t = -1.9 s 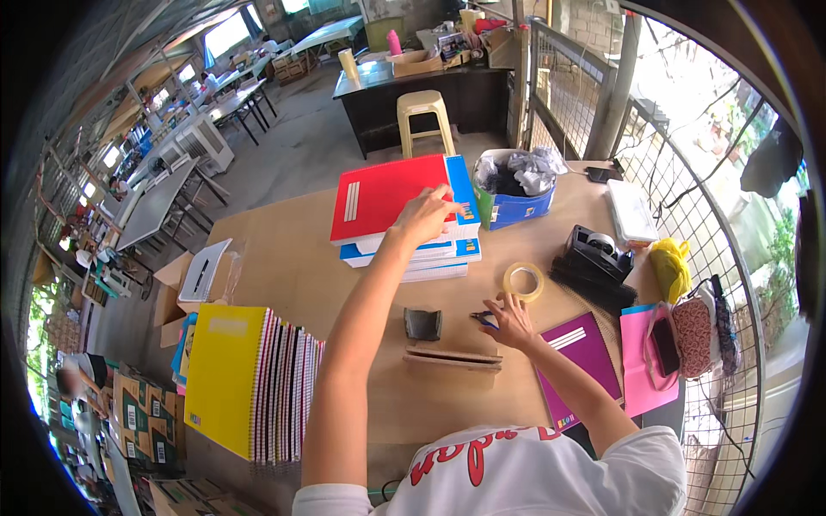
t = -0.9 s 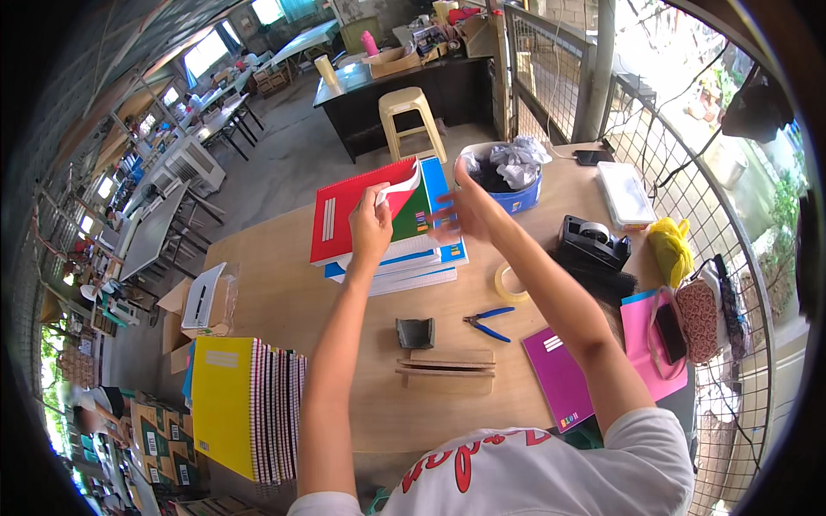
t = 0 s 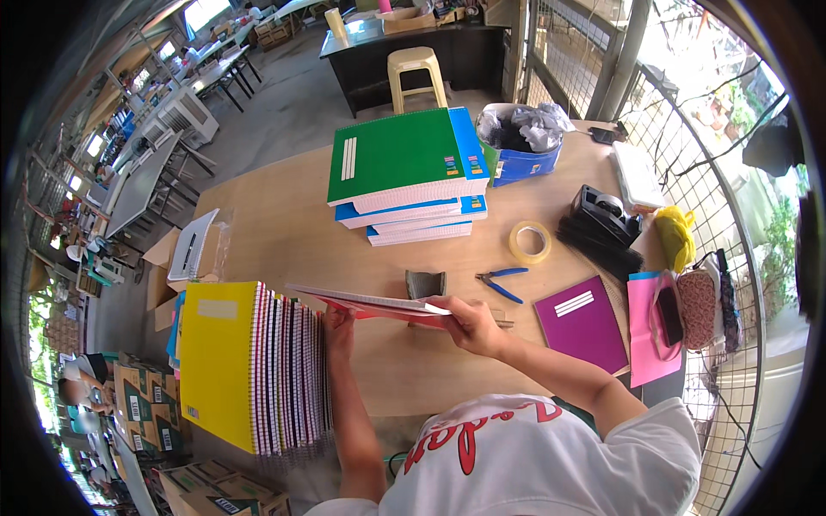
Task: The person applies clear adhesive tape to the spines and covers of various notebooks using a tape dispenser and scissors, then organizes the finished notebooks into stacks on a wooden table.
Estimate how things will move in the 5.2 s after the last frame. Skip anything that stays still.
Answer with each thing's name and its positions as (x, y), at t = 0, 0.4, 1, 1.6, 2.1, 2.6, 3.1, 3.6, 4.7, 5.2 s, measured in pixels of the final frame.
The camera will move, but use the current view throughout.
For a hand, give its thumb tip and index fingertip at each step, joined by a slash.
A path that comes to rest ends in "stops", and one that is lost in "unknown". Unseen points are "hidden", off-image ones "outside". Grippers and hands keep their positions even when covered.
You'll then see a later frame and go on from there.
red notebook: (374, 307) (455, 323) (446, 317) (451, 314) (449, 317) (449, 317) (448, 317) (442, 320) (450, 324) (452, 319)
dark curved rubber pad: (425, 284) (425, 284) (425, 284) (425, 284) (425, 284) (425, 284) (425, 284) (425, 284) (547, 307) (534, 297)
black spiral binding coil: hidden hidden hidden (555, 291) (579, 260) (580, 271) (540, 303) (555, 322) (529, 326) (520, 325)
left hand: (355, 308)/(349, 294) (412, 336)/(398, 308) (533, 308)/(528, 295) (520, 310)/(519, 304) (516, 311)/(518, 305) (517, 311)/(517, 308) (513, 314)/(516, 306) (536, 335)/(531, 328) (515, 332)/(503, 327) (518, 334)/(505, 304)
right hand: (447, 319)/(427, 300) (502, 335)/(502, 318) (577, 261)/(578, 251) (547, 299)/(537, 285) (538, 309)/(536, 303) (541, 311)/(536, 303) (535, 316)/(532, 305) (450, 273)/(468, 268) (555, 308)/(526, 305) (539, 319)/(521, 306)

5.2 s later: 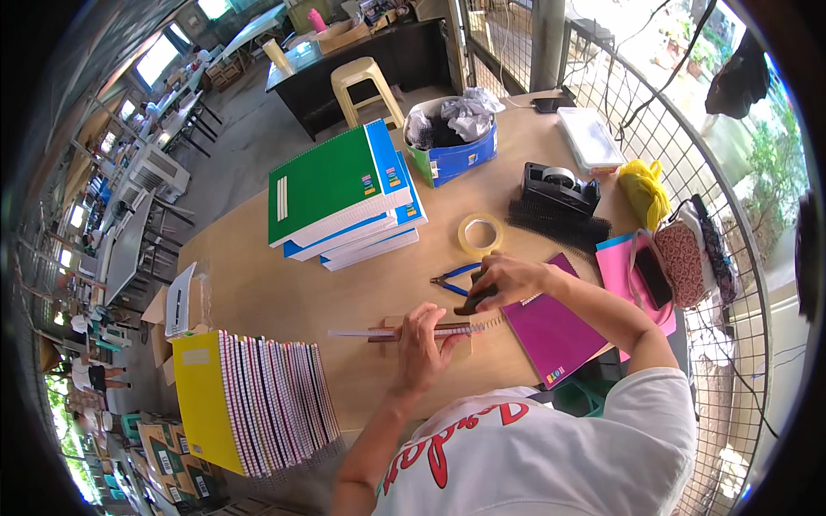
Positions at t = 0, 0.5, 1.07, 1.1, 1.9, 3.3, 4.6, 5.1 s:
red notebook: (394, 334) (413, 334) (412, 337) (411, 337) (410, 334) (404, 338) (415, 331) (434, 330)
blue-handled cutting pliers: (453, 279) (453, 279) (453, 279) (453, 279) (453, 279) (453, 279) (467, 264) (386, 302)
dark curved rubber pad: (475, 298) (465, 315) (441, 305) (439, 308) (415, 297) (379, 319) (388, 291) (388, 291)
black spiral binding coil: (465, 329) (450, 329) (442, 329) (442, 329) (427, 325) (426, 332) (429, 322) (446, 316)
left hand: (467, 337)/(442, 312) (429, 337)/(410, 326) (428, 337)/(401, 322) (428, 337)/(401, 323) (400, 333)/(368, 325) (390, 330)/(351, 316) (366, 327)/(359, 318) (386, 319)/(361, 292)
right hand: (485, 319)/(472, 307) (474, 311)/(455, 305) (449, 313)/(441, 300) (447, 317)/(437, 305) (423, 312)/(405, 302) (392, 320)/(383, 314) (465, 286)/(464, 262) (400, 304)/(373, 285)

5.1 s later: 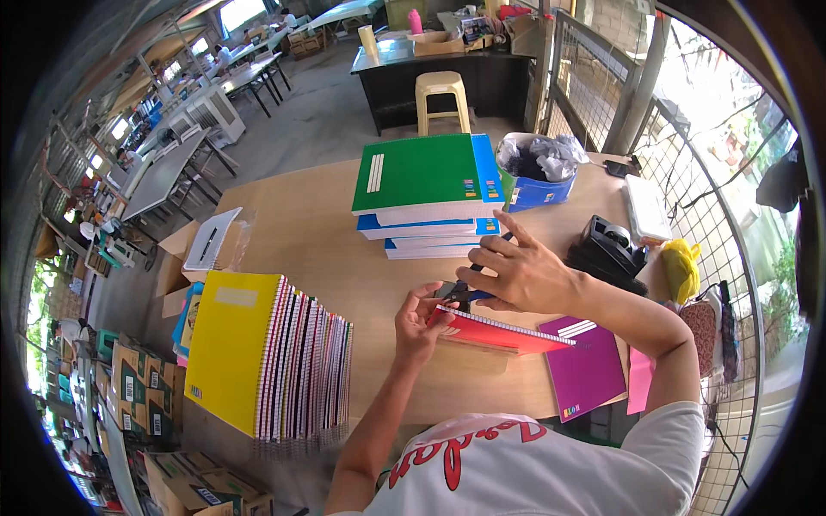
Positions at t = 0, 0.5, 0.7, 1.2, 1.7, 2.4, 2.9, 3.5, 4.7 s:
red notebook: (497, 334) (503, 335) (507, 332) (489, 310) (178, 349) (228, 347) stops
blue-handled cutting pliers: (472, 294) (468, 300) (487, 300) (608, 246) (213, 281) (254, 274) (528, 296) (535, 293) (538, 302)
black spiral binding coil: (506, 325) (511, 326) hidden hidden hidden (271, 366) (262, 358) stops
left hand: (454, 314)/(436, 282) (462, 313)/(436, 279) (466, 306)/(436, 278) (437, 328)/(408, 291) (157, 378)/(136, 372) (212, 397)/(185, 390) (431, 214)/(443, 187) (463, 206)/(479, 194) (463, 194)/(475, 186)
right hand: (486, 300)/(471, 275) (492, 295)/(477, 292) (497, 310)/(491, 289) (574, 242)/(591, 220) (203, 281)/(210, 265) (264, 293)/(268, 262) (521, 311)/(529, 284) (523, 300)/(530, 273) (517, 262)/(517, 236)

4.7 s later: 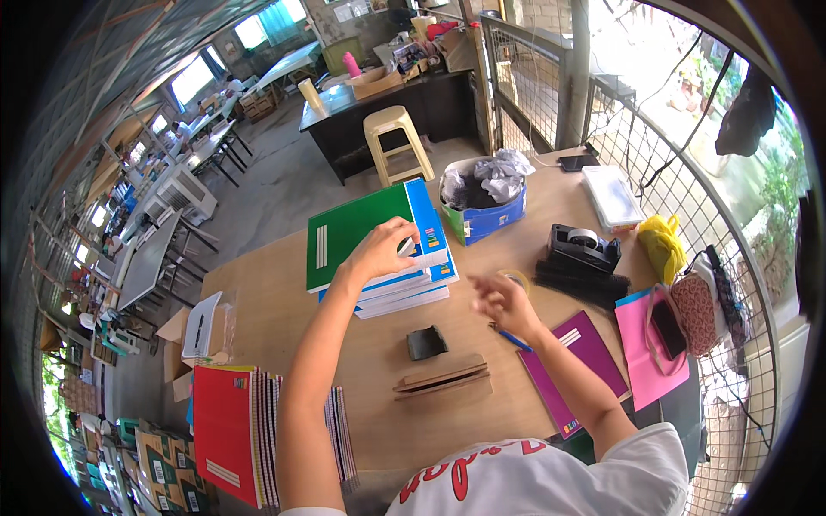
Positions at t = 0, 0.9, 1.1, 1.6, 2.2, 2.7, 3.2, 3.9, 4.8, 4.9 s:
green notebook: (359, 233) (373, 358) (363, 383) (367, 390) (370, 393) (444, 367) (425, 378) stops
black spiral binding coil: hidden hidden hidden hidden hidden hidden hidden (515, 353) (504, 366) (508, 367)
left hand: (406, 249)/(414, 239) (348, 375)/(338, 362) (344, 397)/(333, 382) (346, 399)/(334, 392) (351, 401)/(343, 396) (428, 385)/(419, 368) (503, 365)/(493, 356) (494, 367)/(491, 361) (490, 372)/(489, 367) (490, 372)/(488, 368)
right hand: (472, 304)/(468, 277) (425, 349)/(420, 338) (410, 374)/(405, 365) (426, 379)/(405, 371) (426, 385)/(408, 378) (494, 370)/(489, 363) (565, 270)/(564, 267) (516, 356)/(507, 349) (504, 377)/(505, 362) (502, 377)/(505, 364)

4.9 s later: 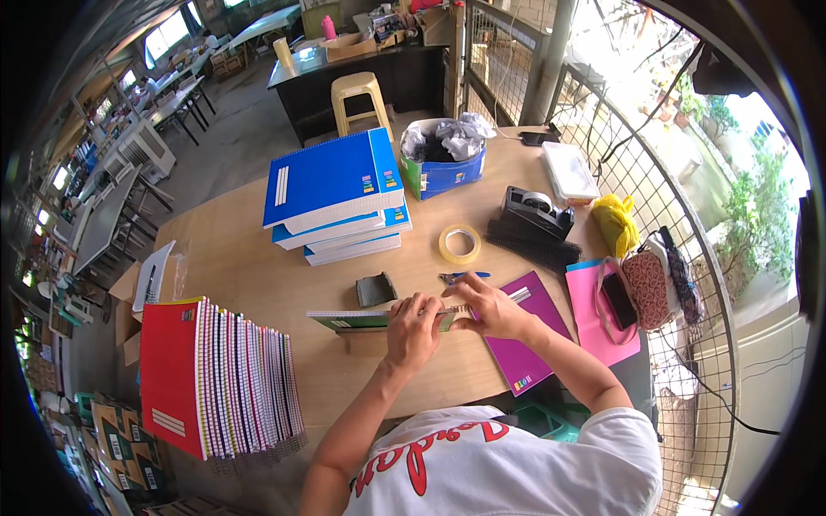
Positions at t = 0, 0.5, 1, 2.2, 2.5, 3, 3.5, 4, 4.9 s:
green notebook: (374, 320) (367, 321) (367, 323) (382, 323) (388, 326) (393, 327) (395, 327) (389, 331) (389, 329)
dark curved rubber pad: (376, 290) (376, 290) (440, 274) (453, 293) (456, 301) (447, 316) (436, 308) (429, 309) (425, 307)
black spiral binding coil: (460, 308) (472, 317) (446, 326) (442, 326) (438, 325) (440, 334) (434, 326) (418, 327) (413, 329)
left hand: (441, 314)/(439, 309) (460, 326)/(457, 320) (453, 336)/(445, 323) (432, 330)/(415, 307) (420, 329)/(404, 322) (425, 332)/(405, 321) (426, 334)/(404, 302) (397, 328)/(370, 322) (388, 328)/(354, 317)
right hand: (453, 318)/(456, 305) (416, 287)/(378, 280) (446, 289)/(428, 279) (460, 290)/(445, 299) (453, 304)/(438, 300) (449, 323)/(438, 318) (435, 319)/(432, 317) (428, 317)/(424, 313) (415, 309)/(414, 309)

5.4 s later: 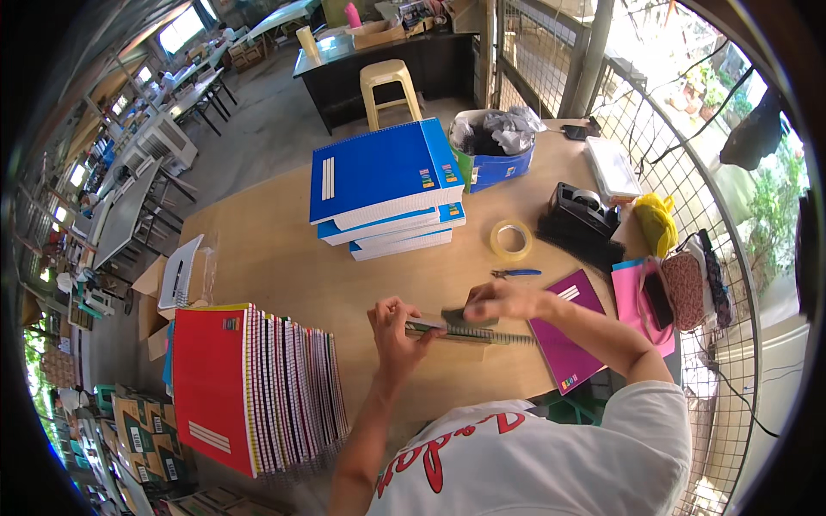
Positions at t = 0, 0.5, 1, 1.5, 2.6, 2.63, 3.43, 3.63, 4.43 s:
dark curved rubber pad: (467, 316) (452, 316) (434, 312) (432, 310) (419, 311) (416, 311) (413, 306) (413, 310) (431, 301)
black spiral binding coil: (478, 334) (472, 336) (472, 336) (472, 335) (466, 336) (467, 339) (463, 331) (463, 331) (471, 318)
left hand: (450, 331)/(414, 316) (447, 331)/(414, 315) (443, 330)/(404, 303) (422, 323)/(392, 308) (397, 319)/(384, 315) (398, 319)/(386, 315) (400, 320)/(385, 314) (398, 322)/(384, 315) (407, 318)/(395, 313)
right hand: (465, 318)/(463, 312) (455, 314)/(456, 312) (442, 317)/(438, 310) (438, 311)/(440, 307) (422, 300)/(423, 306) (422, 307)/(424, 306) (415, 307)/(422, 313) (412, 307)/(422, 309) (514, 288)/(523, 267)

